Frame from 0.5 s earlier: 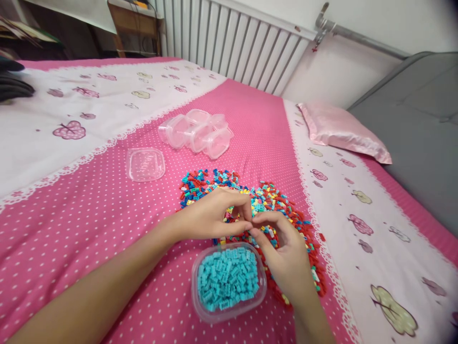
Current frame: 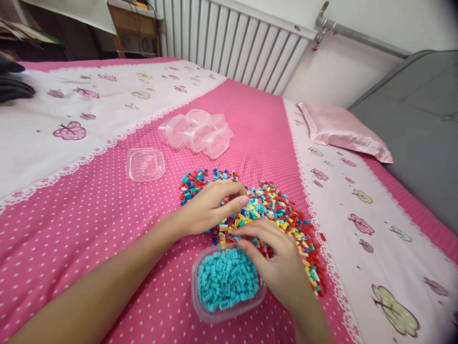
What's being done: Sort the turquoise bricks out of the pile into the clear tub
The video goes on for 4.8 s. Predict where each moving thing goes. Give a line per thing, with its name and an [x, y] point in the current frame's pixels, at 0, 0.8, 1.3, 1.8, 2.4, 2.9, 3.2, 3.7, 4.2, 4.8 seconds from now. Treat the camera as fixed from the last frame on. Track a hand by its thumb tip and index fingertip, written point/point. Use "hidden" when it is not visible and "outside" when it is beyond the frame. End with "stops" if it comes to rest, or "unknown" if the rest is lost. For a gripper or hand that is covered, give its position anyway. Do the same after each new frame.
clear plastic tub of turquoise bricks: [228, 282] [228, 282] [228, 282] [228, 282] [228, 282] [228, 282] [228, 282] [225, 289] [218, 273] [217, 280]
left hand: [253, 199]/[242, 210] [247, 198]/[241, 208] [235, 188]/[230, 192] [231, 188]/[228, 193] [233, 204]/[234, 203] [230, 198]/[234, 199] [245, 218]/[249, 221] [211, 266]/[216, 246] [211, 286]/[205, 242] [209, 288]/[204, 245]
right hand: [238, 238]/[232, 236] [205, 281]/[206, 278] [251, 239]/[251, 251] [260, 221]/[259, 233] [258, 218]/[255, 229] [270, 212]/[262, 221] [270, 231]/[262, 222] [255, 268]/[249, 257] [239, 255]/[234, 253] [221, 256]/[213, 253]

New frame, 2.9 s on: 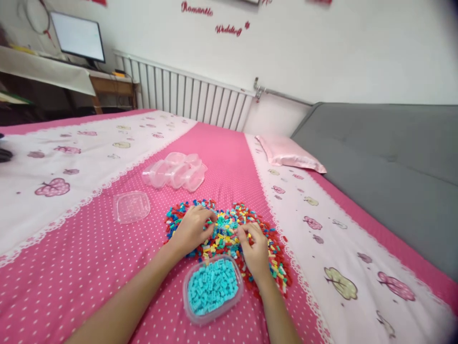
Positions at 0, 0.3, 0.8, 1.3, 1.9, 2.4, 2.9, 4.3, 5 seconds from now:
clear plastic tub of turquoise bricks: [213, 289] [213, 289] [214, 293] [209, 287] [208, 293] [209, 288] [205, 282] [209, 288] [208, 289]
left hand: [212, 223]/[215, 223] [224, 236]/[226, 237] [201, 275]/[204, 262] [204, 302]/[195, 263] [203, 306]/[195, 266] [199, 307]/[193, 266] [191, 298]/[188, 261] [190, 304]/[196, 267] [190, 304]/[196, 266]
right hand: [241, 228]/[238, 236] [240, 240]/[235, 235] [234, 271]/[229, 264] [222, 266]/[219, 266] [208, 270]/[202, 269] [236, 275]/[227, 264] [267, 273]/[260, 261] [263, 277]/[259, 260] [262, 278]/[259, 262]

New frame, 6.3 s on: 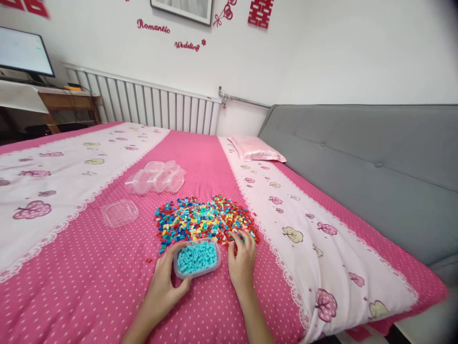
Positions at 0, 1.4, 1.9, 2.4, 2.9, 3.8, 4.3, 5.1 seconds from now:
right hand: [236, 243]/[230, 233] [218, 231]/[213, 232] [220, 230]/[217, 231] [218, 234]/[220, 236] [218, 237]/[219, 240] [222, 233]/[222, 238] [194, 242]/[187, 247] [187, 250]/[185, 250]

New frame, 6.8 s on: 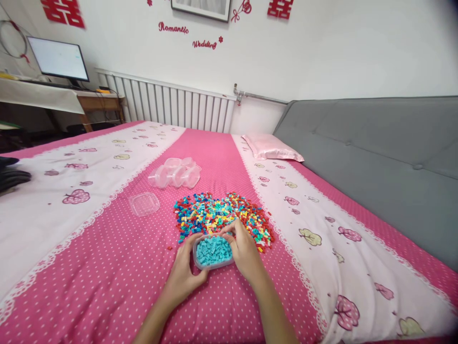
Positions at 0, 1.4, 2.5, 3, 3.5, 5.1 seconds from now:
right hand: [225, 231]/[224, 234] [217, 236]/[211, 237] [252, 224]/[247, 220] [236, 216]/[234, 211] [223, 210]/[227, 205] unknown

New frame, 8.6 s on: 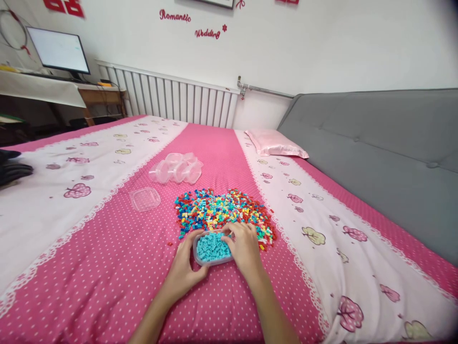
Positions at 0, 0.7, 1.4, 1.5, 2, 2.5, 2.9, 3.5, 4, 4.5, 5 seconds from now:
right hand: [225, 234]/[221, 235] [235, 222]/[230, 223] [257, 225]/[251, 222] [257, 224]/[251, 221] [231, 210]/[234, 203] [231, 213]/[234, 207] [230, 212]/[233, 205] [226, 238]/[224, 239] [224, 242]/[222, 244] [238, 212]/[235, 212] [230, 212]/[233, 206]

